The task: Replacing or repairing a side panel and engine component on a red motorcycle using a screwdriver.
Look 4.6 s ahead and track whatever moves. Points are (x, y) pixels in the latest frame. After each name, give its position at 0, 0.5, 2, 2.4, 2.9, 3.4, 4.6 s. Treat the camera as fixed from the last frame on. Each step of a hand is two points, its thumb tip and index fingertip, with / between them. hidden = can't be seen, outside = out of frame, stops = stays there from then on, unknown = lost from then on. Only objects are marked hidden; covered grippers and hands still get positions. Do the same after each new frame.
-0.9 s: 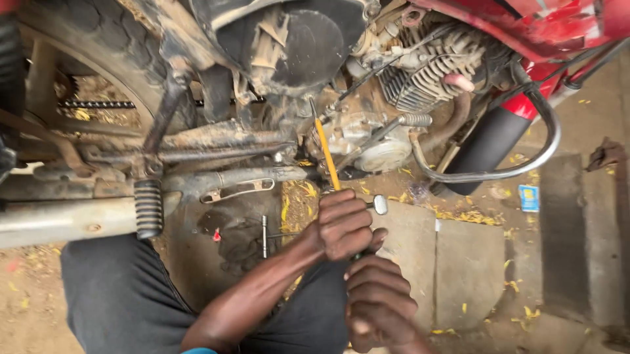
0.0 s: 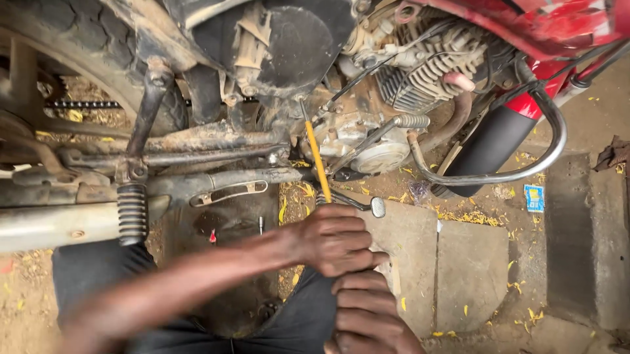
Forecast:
long screwdriver with yellow shaft and green handle: (325, 190) (327, 192) (340, 194) (324, 202) (313, 183) (303, 192) (337, 196)
left hand: (384, 253)/(359, 252) (381, 252)/(359, 247) (377, 265)/(366, 251) (387, 260)/(350, 248) (292, 247)/(318, 233) (328, 261)/(331, 254) (362, 246)/(354, 248)
right hand: (321, 346)/(354, 335) (413, 334)/(363, 328) outside/(381, 337) (365, 330)/(342, 318) (345, 335)/(346, 324) unknown

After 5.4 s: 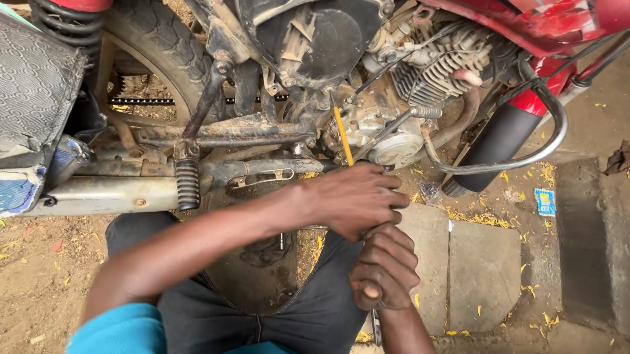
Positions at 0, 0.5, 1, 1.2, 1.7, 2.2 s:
long screwdriver with yellow shaft and green handle: (350, 162) (350, 171) (362, 171) (360, 167) (363, 170) (358, 167)
left hand: (367, 230)/(375, 222) (400, 234)/(376, 224) (419, 207)/(387, 211) (414, 224)/(395, 214) (415, 236)/(389, 226) (356, 198)/(364, 188)
right hand: (378, 277)/(365, 271) (341, 293)/(353, 278) (419, 277)/(385, 270) (408, 272)/(379, 271) (367, 293)/(387, 286) (369, 213)/(385, 195)

